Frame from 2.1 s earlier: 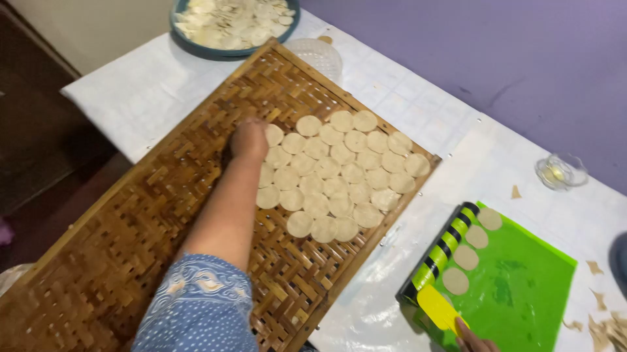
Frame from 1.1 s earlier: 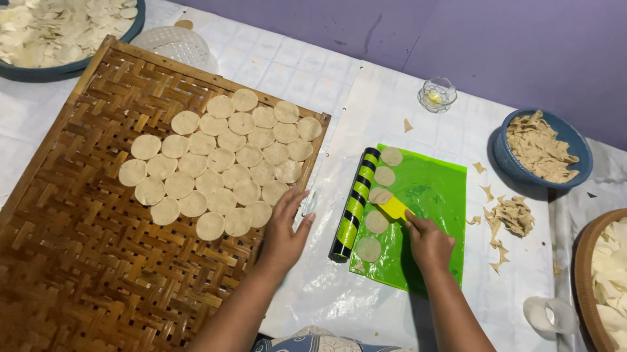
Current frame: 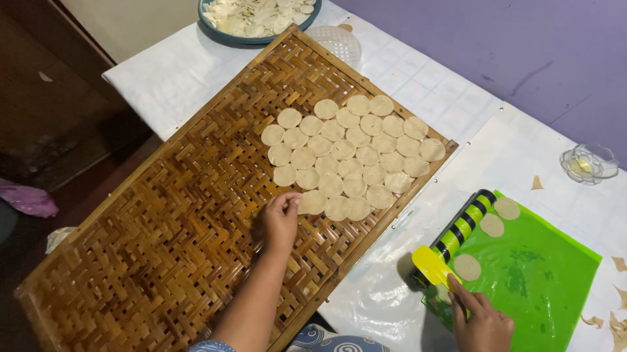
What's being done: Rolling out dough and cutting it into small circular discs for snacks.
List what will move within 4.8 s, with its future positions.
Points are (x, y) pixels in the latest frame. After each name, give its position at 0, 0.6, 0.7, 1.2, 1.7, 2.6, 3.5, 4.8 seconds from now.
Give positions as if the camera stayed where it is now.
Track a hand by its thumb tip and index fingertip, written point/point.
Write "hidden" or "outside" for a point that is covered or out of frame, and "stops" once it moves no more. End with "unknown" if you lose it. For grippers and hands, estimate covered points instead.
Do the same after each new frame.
yellow plastic spatula: (433, 267) (502, 258) (514, 259) (500, 243) (457, 256) (423, 265) (518, 245) (436, 247)
round dough disc: (312, 202) (288, 194) stops
round dough disc: (492, 225) (492, 225) (492, 225) (490, 225) (438, 234) (266, 159) (255, 153) (251, 154)
round dough disc: (506, 208) (506, 208) (506, 208) (506, 208) (506, 208) (506, 208) (506, 208) (413, 231)
left hand: (295, 204)/(298, 199) (283, 191)/(277, 184) (282, 193)/(275, 184) (288, 193)/(285, 185) (402, 229)/(418, 242) (261, 161)/(261, 155) (260, 150)/(248, 141) (398, 218)/(411, 224)
right hand: (451, 300)/(451, 280) (517, 289)/(522, 278) (529, 286)/(528, 278) (516, 266)/(516, 259) (471, 286)/(472, 268) (444, 294)/(442, 276) (534, 267)/(530, 259) (461, 276)/(455, 256)

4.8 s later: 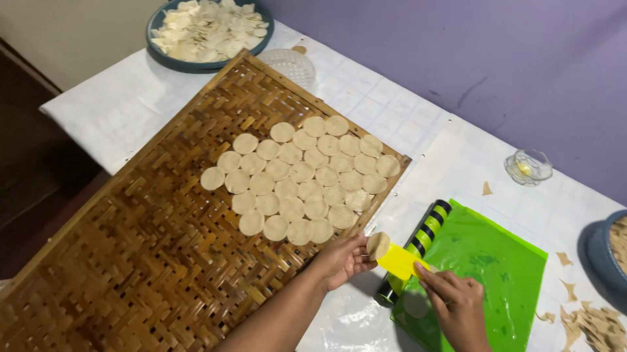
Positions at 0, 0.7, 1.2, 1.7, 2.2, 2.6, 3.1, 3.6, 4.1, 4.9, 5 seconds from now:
yellow plastic spatula: (399, 261) (389, 264) (412, 275) (475, 281) (458, 305) (451, 295) (391, 288) (410, 284) (426, 286) (482, 341) outside
round dough disc: (378, 245) (245, 132) (260, 128) (262, 134) stops
round dough disc: (432, 278) (432, 278) (432, 278) (432, 278) (432, 278) (435, 277) (367, 273) (224, 155) (223, 145) (220, 152) (220, 152)
left hand: (361, 235)/(374, 239) (241, 137)/(241, 133) (250, 124)/(255, 120) (283, 149)/(272, 126) (340, 233)/(340, 211) (381, 275)/(387, 264) (370, 267)/(369, 266) (222, 160)/(222, 154) (212, 139)/(216, 137) (304, 223)/(300, 199) (318, 242)/(315, 217)
right hand: (423, 288)/(416, 268) (415, 288)/(407, 271) (436, 303)/(431, 287) (493, 311)/(491, 299) (480, 327)/(478, 320) (466, 324)/(468, 307) (419, 322)/(411, 300) (431, 313)/(430, 296) (447, 316)/(445, 301) outside outside

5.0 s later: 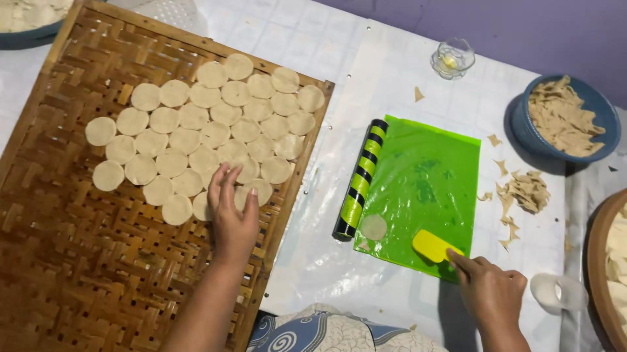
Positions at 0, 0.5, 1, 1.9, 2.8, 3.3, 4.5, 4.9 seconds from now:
yellow plastic spatula: (433, 246) (404, 239) (390, 234) (373, 211) (376, 215) (407, 224) (584, 201) (562, 194)
round dough disc: (373, 227) (378, 225) (374, 224) (169, 177) (107, 150) stops
clump of dough scraps: (528, 191) (528, 191) (528, 191) (528, 191) (528, 191) (528, 191) (567, 189) (566, 177)
left hand: (254, 194)/(242, 169) (313, 227)/(309, 203) (334, 229)/(339, 215) (158, 184)/(155, 172) (78, 156)/(82, 142) (190, 163)/(165, 138) (541, 202)/(535, 176) (554, 190)/(560, 166)
right hand: (455, 268)/(452, 257) (426, 260)/(423, 248) (410, 256)/(406, 240) (397, 228)/(393, 214) (398, 230)/(395, 218) (431, 251)/(428, 236) (569, 225)/(599, 212) (550, 217)/(574, 197)

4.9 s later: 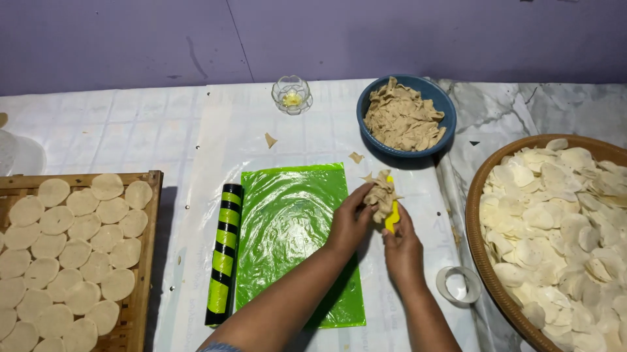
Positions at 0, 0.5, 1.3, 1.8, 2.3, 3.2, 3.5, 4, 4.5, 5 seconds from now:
yellow plastic spatula: (391, 207) (394, 247) (352, 192) (316, 183) (356, 161) (305, 192) (373, 223) (378, 225) stops
green and black striped rolling pin: (224, 253) (224, 253) (224, 253) (224, 253) (224, 253) (216, 247) (230, 257) (269, 227) (276, 214) (278, 243)
clump of dough scraps: (380, 195) (281, 230) (273, 223) stops
left hand: (378, 209)/(375, 185) (275, 243)/(268, 222) (282, 229)/(268, 208) (239, 178)/(231, 159) (258, 149)/(260, 148) (230, 273)/(190, 245) (216, 305)/(196, 276) (250, 244)/(249, 210) (243, 188)/(241, 168) (246, 254)/(240, 231)
right hand: (388, 234)/(402, 206) (376, 298)/(399, 255) (366, 217)/(365, 195) (333, 204)/(328, 183) (350, 191)/(359, 174) (310, 234)/(311, 225) (366, 266)/(384, 245) (278, 221)/(298, 212) (283, 183)/(295, 160) (289, 241)/(306, 211)

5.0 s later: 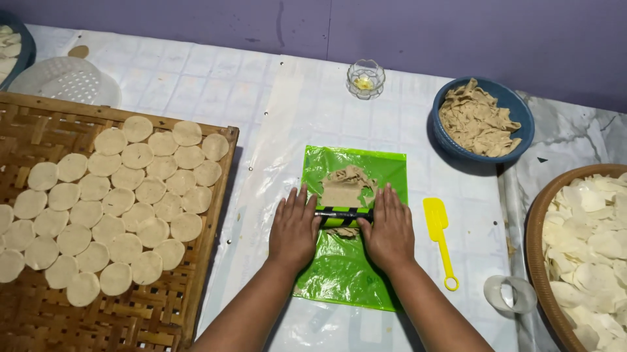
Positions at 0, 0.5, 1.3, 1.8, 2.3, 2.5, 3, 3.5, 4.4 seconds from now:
green and black striped rolling pin: (344, 216) (346, 213) (346, 213) (347, 225) (349, 273) (352, 292) (348, 267) (344, 202) (346, 176)
left hand: (320, 219)/(315, 196) (321, 212)/(318, 189) (322, 209)/(318, 186) (325, 181)/(312, 159) (325, 264)/(321, 237) (320, 298)/(322, 268) (306, 265)/(313, 243) (328, 183)/(320, 163) (323, 187)/(323, 159)
right hand: (361, 215)/(379, 191) (364, 218)/(385, 195) (363, 215)/(380, 187) (369, 178)/(380, 162) (376, 260)/(386, 233) (378, 297)/(393, 266) (391, 287)/(395, 261) (365, 191)/(386, 174) (371, 199)/(374, 167)

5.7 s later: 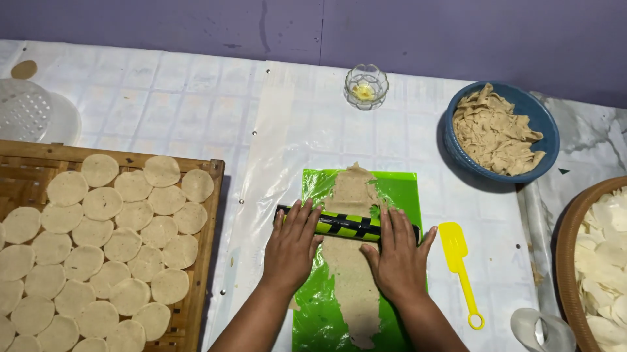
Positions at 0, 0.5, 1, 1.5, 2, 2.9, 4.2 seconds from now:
green and black striped rolling pin: (348, 225) (352, 185) (352, 159) (341, 180) (344, 203) (333, 221) (340, 178)
left hand: (322, 236)/(317, 206) (330, 156)/(324, 138) (321, 102)/(305, 90) (312, 125)/(299, 108) (303, 167)/(294, 146) (312, 229)/(311, 202) (320, 165)/(307, 136)
right hand: (362, 245)/(387, 213) (371, 154)/(380, 137) (389, 103)/(393, 116) (370, 219)/(373, 192) (451, 197)/(411, 196) (354, 252)/(361, 221) (370, 171)/(376, 148)

